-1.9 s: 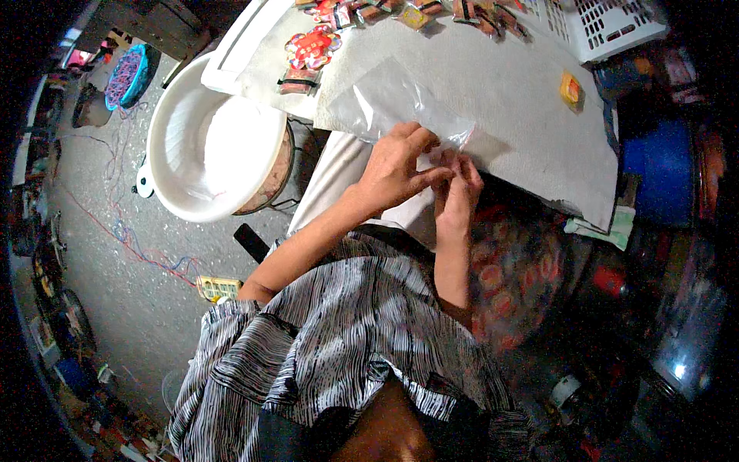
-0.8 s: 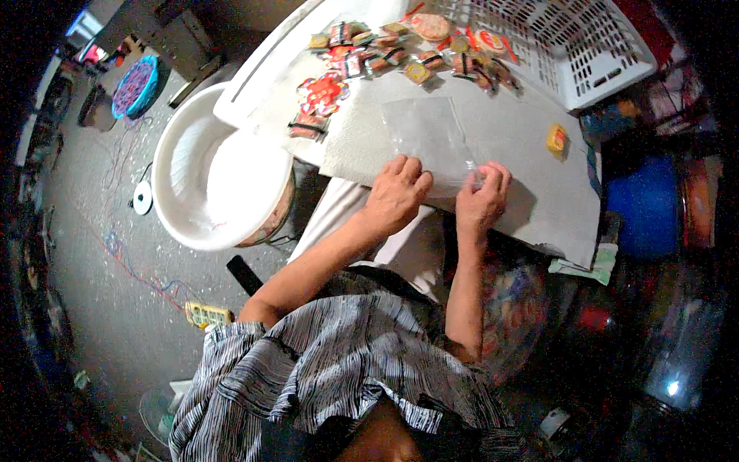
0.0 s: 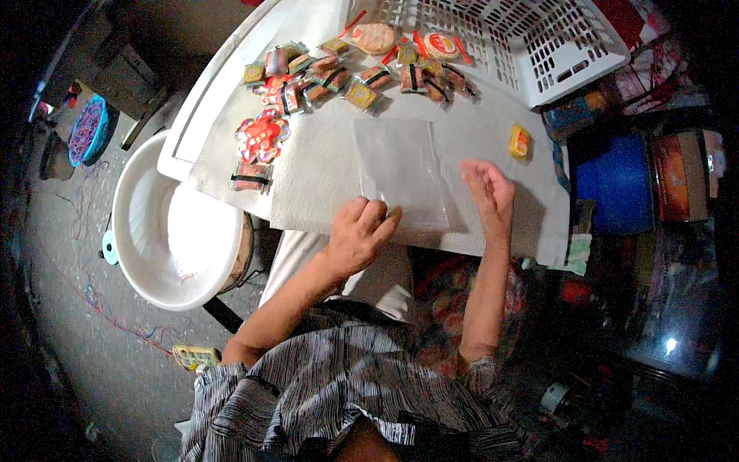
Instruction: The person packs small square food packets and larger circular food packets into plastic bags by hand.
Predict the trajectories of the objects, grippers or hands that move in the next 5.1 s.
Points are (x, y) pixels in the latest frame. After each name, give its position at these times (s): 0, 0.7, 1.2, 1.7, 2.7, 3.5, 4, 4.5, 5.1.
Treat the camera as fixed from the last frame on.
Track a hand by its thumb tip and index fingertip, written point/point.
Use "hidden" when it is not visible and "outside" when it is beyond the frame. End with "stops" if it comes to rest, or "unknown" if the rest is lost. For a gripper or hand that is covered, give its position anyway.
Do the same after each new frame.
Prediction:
clear plastic bag: (402, 173) (400, 173) (400, 176) (403, 181) (394, 179) (374, 173) (411, 176) (419, 179) (416, 172)
small square yellow food packet: (454, 76) (452, 78) (460, 168) (427, 257) (419, 228) (402, 193) (416, 201) (426, 208) (427, 175)
right hand: (459, 178)/(465, 166) (451, 88)/(458, 65) (452, 175)/(467, 163) (428, 261)/(441, 246) (432, 226)/(432, 223) (429, 220)/(440, 203) (441, 213)/(445, 208) (419, 246)/(425, 232) (419, 217)/(423, 195)

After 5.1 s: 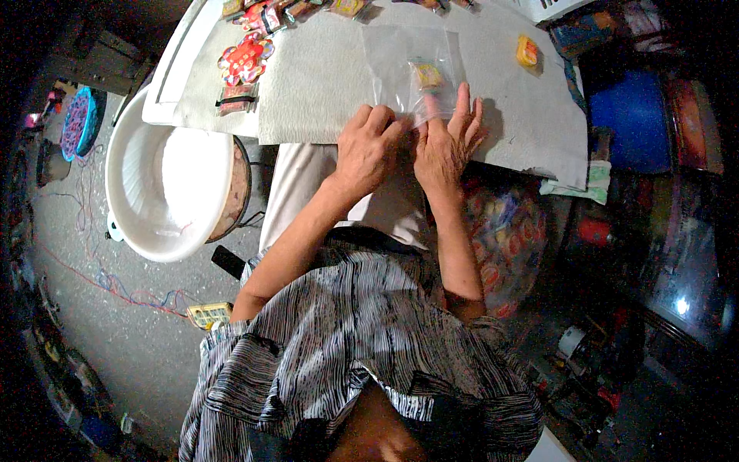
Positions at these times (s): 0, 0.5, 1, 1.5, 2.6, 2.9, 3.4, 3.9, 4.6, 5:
small square yellow food packet: (428, 75) (426, 73) (426, 73) (426, 73) (421, 77) (420, 78) (421, 77) (417, 68) (416, 42) (416, 42)
small square yellow food packet: (433, 5) (433, 5) (434, 0) (455, 31) (400, 101) (395, 92) (394, 84) (391, 70) (387, 43) (387, 43)
right hand: (425, 125)/(427, 100) (465, 101)/(467, 94) (432, 6)/outside (473, 33)/(469, 35) (426, 120)/(420, 110) (422, 143)/(425, 118) (393, 137)/(395, 102) (386, 116)/(391, 79) (394, 117)/(399, 82) (434, 134)/(432, 127)

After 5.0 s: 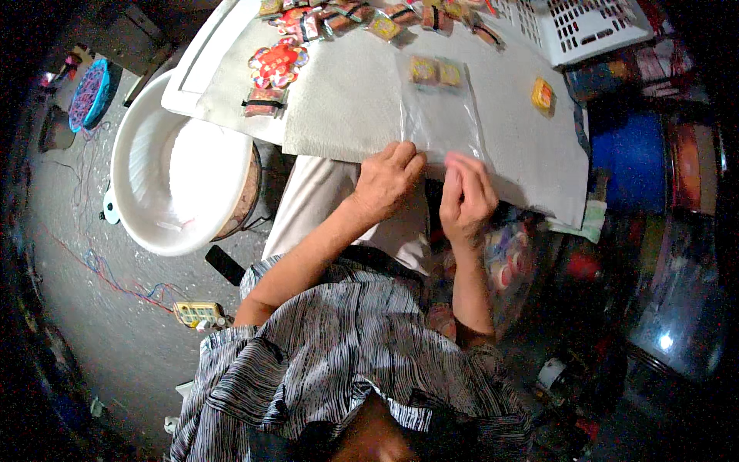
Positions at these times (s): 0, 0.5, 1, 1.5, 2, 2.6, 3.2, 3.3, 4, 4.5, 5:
clear plastic bag: (440, 110) (425, 118) (435, 104) (441, 109) (437, 108) (435, 106) (434, 108) (436, 108) (438, 108) (443, 112) (433, 112)
small square yellow food packet: (385, 28) (383, 27) (447, 116) (451, 177) (449, 145) (445, 125) (453, 120) (455, 117) stops
left hand: (415, 175)/(417, 162) (418, 176)/(422, 164) (416, 171)/(413, 165) (417, 165)/(419, 158) (410, 168)/(417, 159) (412, 170)/(420, 158) (409, 166)/(417, 157) (413, 166)/(420, 157) (414, 163)/(424, 144) (412, 172)/(416, 150) (417, 175)/(419, 160)
right hand: (453, 166)/(452, 159) (385, 40)/(398, 17) (449, 134)/(469, 116) (445, 189)/(466, 177) (436, 184)/(450, 166) (417, 175)/(428, 152) (420, 171)/(431, 138) (423, 172)/(433, 138) (427, 166)/(439, 136) (475, 176)/(476, 168) (423, 26)/(443, 13)

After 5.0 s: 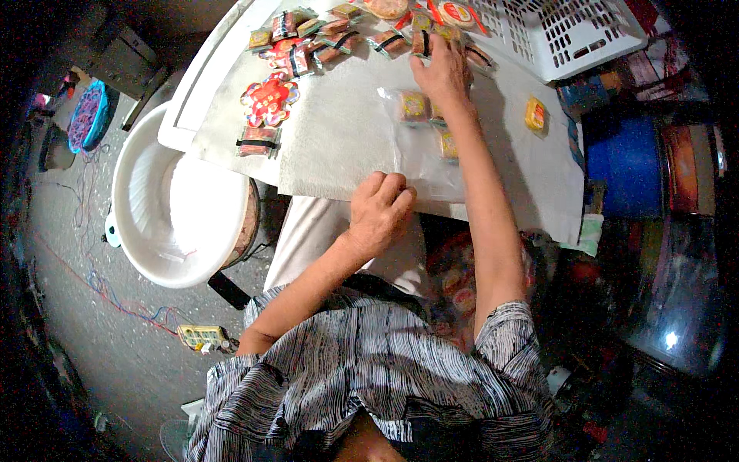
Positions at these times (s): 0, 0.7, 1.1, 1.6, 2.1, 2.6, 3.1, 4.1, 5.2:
clear plastic bag: (425, 144) (433, 146) (434, 145) (431, 146) (426, 139) (430, 142) (428, 143) (435, 159) (466, 275)
small square yellow food packet: (438, 110) (438, 110) (438, 110) (438, 110) (438, 110) (438, 110) (438, 110) (443, 118) (489, 248)
small square yellow food packet: (413, 105) (413, 105) (413, 105) (413, 105) (413, 105) (413, 105) (413, 105) (415, 115) (469, 252)
small square yellow food packet: (447, 143) (447, 143) (447, 143) (447, 143) (447, 143) (447, 143) (447, 143) (446, 148) (483, 269)
small square yellow food packet: (423, 44) (458, 92) (461, 222) (438, 201) (418, 153) (416, 156) (415, 149) (419, 154) (460, 273)
left hand: (410, 209)/(412, 194) (405, 205)/(409, 196) (404, 203)/(410, 196) (404, 206)/(414, 199) (410, 208)/(417, 199) (411, 211)/(415, 201) (404, 207)/(416, 196) (403, 209)/(410, 206) (430, 315)/(446, 302)
right hand: (413, 53)/(433, 37) (479, 89)/(463, 89) (486, 219)/(473, 220) (453, 202)/(448, 197) (432, 172)/(433, 156) (423, 206)/(435, 183) (414, 195)/(424, 163) (448, 225)/(455, 213) (484, 302)/(481, 287)

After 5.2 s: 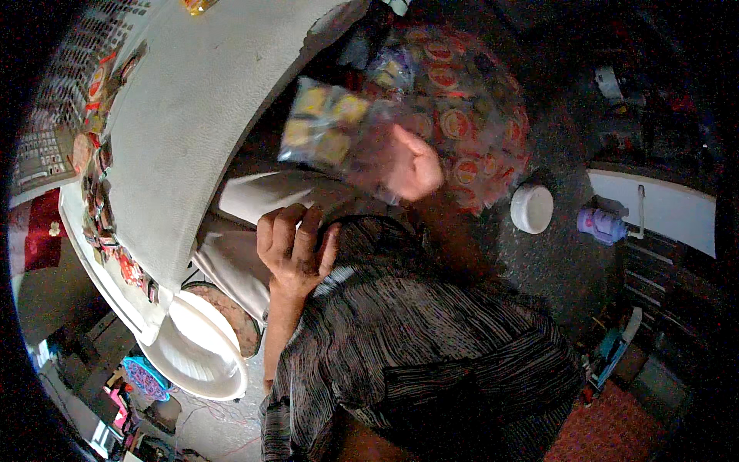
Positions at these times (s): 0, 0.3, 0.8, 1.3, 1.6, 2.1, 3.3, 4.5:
clear plastic bag: (344, 136) (412, 109) hidden hidden hidden hidden hidden hidden
small square yellow food packet: (311, 100) (389, 79) hidden hidden hidden hidden hidden hidden
small square yellow food packet: (298, 132) (376, 108) hidden hidden hidden hidden hidden hidden
small square yellow food packet: (350, 110) (418, 88) hidden hidden hidden hidden hidden hidden
small square yellow food packet: (331, 147) (403, 114) hidden hidden hidden hidden hidden hidden
clear plastic bag: hidden hidden hidden hidden hidden (196, 331) (194, 351) (170, 194)
left hand: (335, 224)/(319, 205) (340, 224)/(326, 206) (347, 222)/(337, 203) (334, 219)/(322, 201) (256, 247)/(242, 242) (200, 326)/(202, 326) (195, 342)/(196, 342) (217, 212)/(201, 209)
right hand: (401, 125)/(371, 123) (444, 105)/(423, 95) (485, 96)/(483, 95) (418, 95)/(414, 92) (282, 98)/(276, 92) (201, 109)/(190, 90) (198, 130)/(189, 114) (219, 183)/(216, 190)

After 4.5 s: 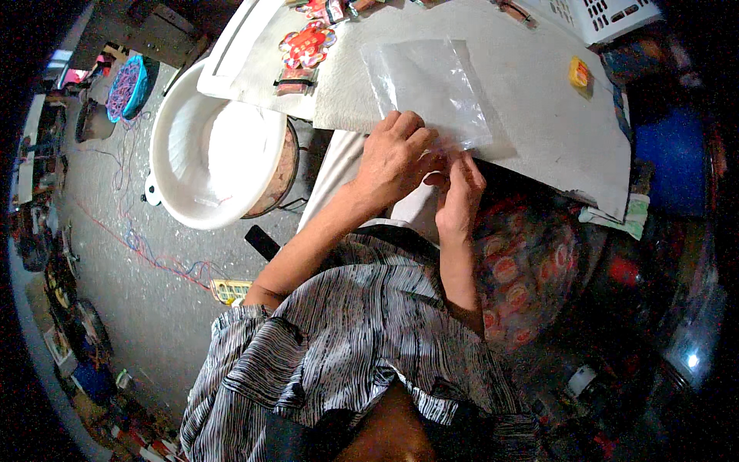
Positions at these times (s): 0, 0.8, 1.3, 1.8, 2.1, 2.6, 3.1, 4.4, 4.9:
clear plastic bag: (430, 92) (433, 90) (427, 94) (445, 90) (441, 80) (445, 78) (444, 73) stops
round rice cracker packet with red edges: hidden outside outside outside outside outside outside (542, 108) (533, 115)
left hand: (431, 155)/(431, 138) (439, 159)/(439, 152) (440, 157)/(435, 152) (442, 144)/(441, 136) (447, 140)/(452, 131) (439, 127)/(437, 116) (440, 137)/(445, 117) (435, 129)/(440, 109) (424, 124)/(425, 115)
right hand: (457, 149)/(442, 143) (458, 146)/(455, 147) (458, 150)/(453, 150) (469, 152)/(465, 151) (496, 135)/(507, 126) (505, 125)/(510, 124) outside (536, 142)/(552, 126) (548, 130)/(553, 127)

